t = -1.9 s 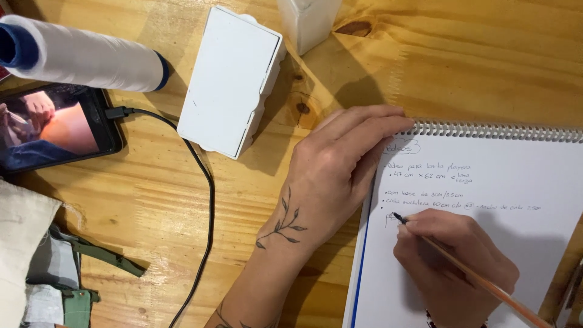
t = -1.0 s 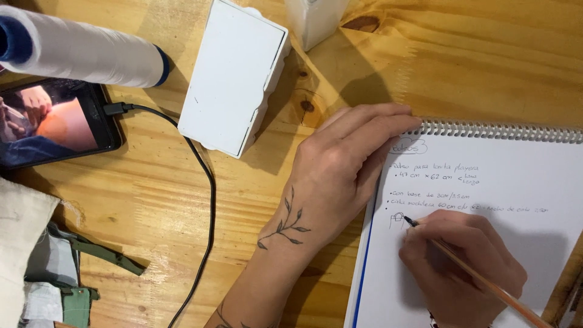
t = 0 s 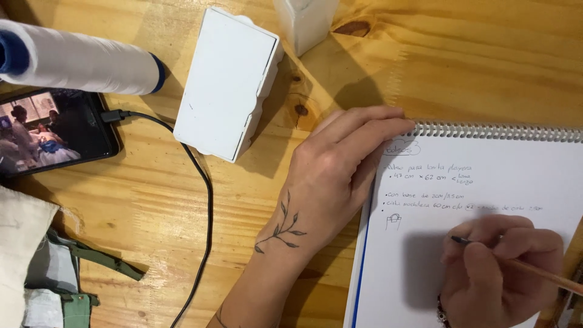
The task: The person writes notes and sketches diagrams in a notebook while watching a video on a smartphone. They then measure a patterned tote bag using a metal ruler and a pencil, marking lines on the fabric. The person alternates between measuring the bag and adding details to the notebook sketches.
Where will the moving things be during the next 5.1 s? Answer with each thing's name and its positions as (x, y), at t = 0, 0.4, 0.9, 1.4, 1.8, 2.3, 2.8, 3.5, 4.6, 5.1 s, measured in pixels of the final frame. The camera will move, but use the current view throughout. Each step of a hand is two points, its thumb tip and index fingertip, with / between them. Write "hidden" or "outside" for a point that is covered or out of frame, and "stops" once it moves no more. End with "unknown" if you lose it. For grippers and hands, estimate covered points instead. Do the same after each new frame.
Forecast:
orange ballpoint pen: (524, 266) (524, 270) (519, 270) (514, 270) (511, 270) (500, 290) (477, 293) (530, 290) (517, 304) (525, 307)
left hand: (392, 142)/(411, 123) (393, 143)/(414, 124) (395, 142)/(416, 126) (395, 144)/(416, 128) (394, 144)/(417, 130) (396, 144)/(415, 130) (395, 145)/(415, 132) (395, 145)/(420, 132) (396, 148)/(425, 133) (400, 145)/(427, 132)
right hand: (476, 245)/(501, 252) (471, 241)/(494, 258) (465, 239)/(482, 255) (459, 236)/(477, 253) (453, 235)/(475, 250) (433, 236)/(436, 245) (408, 232)/(407, 240) (449, 241)/(462, 247) (429, 240)/(440, 243) (436, 235)/(449, 238)

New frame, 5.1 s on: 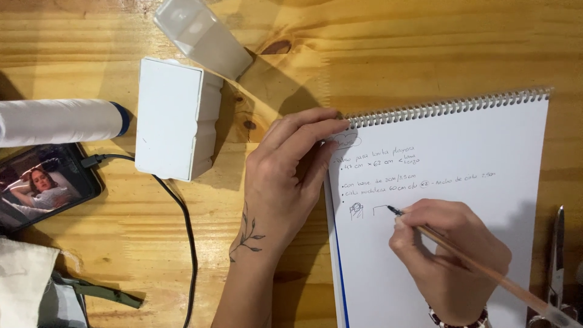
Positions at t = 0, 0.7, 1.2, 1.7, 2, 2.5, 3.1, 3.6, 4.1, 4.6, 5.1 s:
orange ballpoint pen: (483, 269) (492, 261) (494, 250) (472, 250) (468, 248) (466, 248) (466, 249) (471, 247) (475, 244) (470, 248) (463, 252)
right hand: (397, 217)/(406, 217) (413, 216)/(420, 219) (425, 223)/(430, 227) (399, 217)/(404, 219) (399, 216)/(402, 218) (400, 219)/(401, 217) (400, 215)/(401, 213) (407, 205)/(417, 210) (420, 214)/(429, 215) (405, 218)/(411, 220) (397, 220)/(402, 218)

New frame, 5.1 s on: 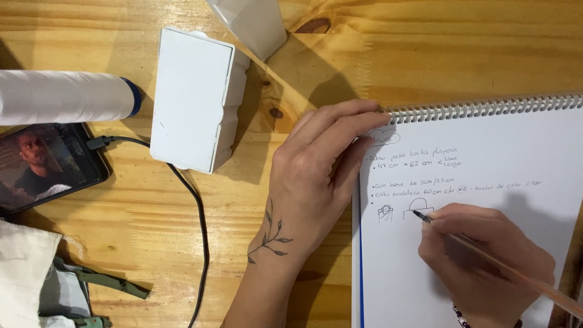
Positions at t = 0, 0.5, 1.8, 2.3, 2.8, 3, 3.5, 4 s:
orange ballpoint pen: (503, 266) (503, 259) (526, 253) (535, 260) (501, 278) (500, 277) (500, 279) (518, 281)
right hand: (428, 225)/(434, 224) (435, 211)/(441, 216) (488, 229)/(511, 238) (488, 230)/(508, 247) (427, 228)/(434, 229) (429, 225)/(434, 226) (432, 224)/(433, 226) (452, 232)/(465, 239)

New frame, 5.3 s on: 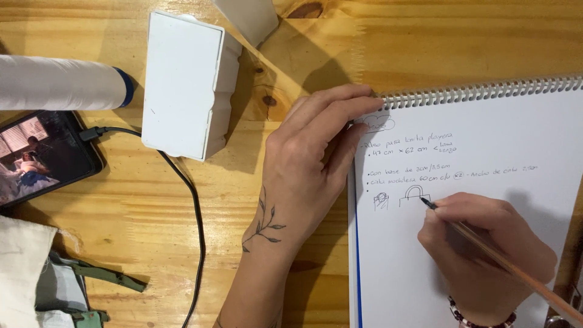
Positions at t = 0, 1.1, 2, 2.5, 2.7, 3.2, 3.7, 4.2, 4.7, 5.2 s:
orange ballpoint pen: (506, 261) (496, 266) (526, 248) (507, 248) (507, 247) (506, 248) (511, 250) (507, 253) (509, 245) (463, 258)
right hand: (434, 208)/(440, 213) (421, 214)/(431, 218) (488, 221)/(512, 238) (449, 206)/(454, 208) (447, 208)/(455, 210) (450, 209)/(453, 209) (449, 201)/(456, 206) (447, 202)/(450, 209) (449, 201)/(462, 203) (406, 213)/(420, 214)

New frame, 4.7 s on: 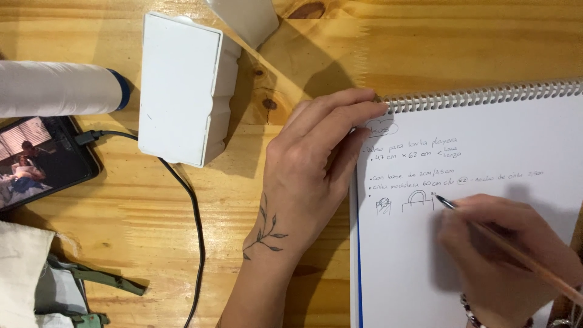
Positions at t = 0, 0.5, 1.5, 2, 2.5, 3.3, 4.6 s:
orange ballpoint pen: (514, 251) (468, 266) (471, 263) (543, 259) outside outside outside
left hand: (367, 127)/(383, 106) (367, 128)/(376, 108) (367, 128)/(376, 108) (376, 128)/(386, 106) outside/(374, 304) outside outside
right hand: (453, 205)/(467, 208) (409, 218)/(424, 220) (414, 210)/(422, 213) (483, 210)/(500, 222) (514, 226)/(535, 246) outside outside

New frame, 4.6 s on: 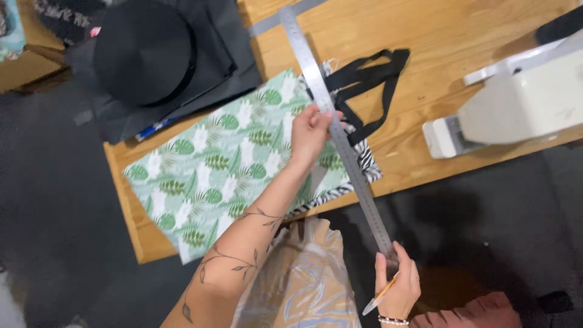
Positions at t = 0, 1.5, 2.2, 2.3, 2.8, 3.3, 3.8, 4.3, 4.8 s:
orange ballpoint pen: (383, 292) (359, 227) (350, 223) (352, 223) (350, 219) (350, 218) (347, 214) (507, 307) outside
long metal ruler: (340, 140) (306, 115) (330, 130) (333, 132) (335, 129) (344, 128) (349, 123) (458, 122) outside
left hand: (329, 113)/(323, 116) (311, 115)/(291, 79) (319, 128)/(292, 79) (319, 129)/(293, 78) (319, 130)/(294, 78) (321, 132)/(295, 78) (312, 114)/(295, 73) (397, 175)/(404, 158) outside
right hand: (380, 255)/(394, 245) (351, 206)/(358, 191) (357, 204)/(362, 188) (358, 203)/(363, 190) (362, 201)/(364, 187) (360, 202)/(362, 187) (364, 198)/(363, 182) (390, 174)/(389, 159) outside

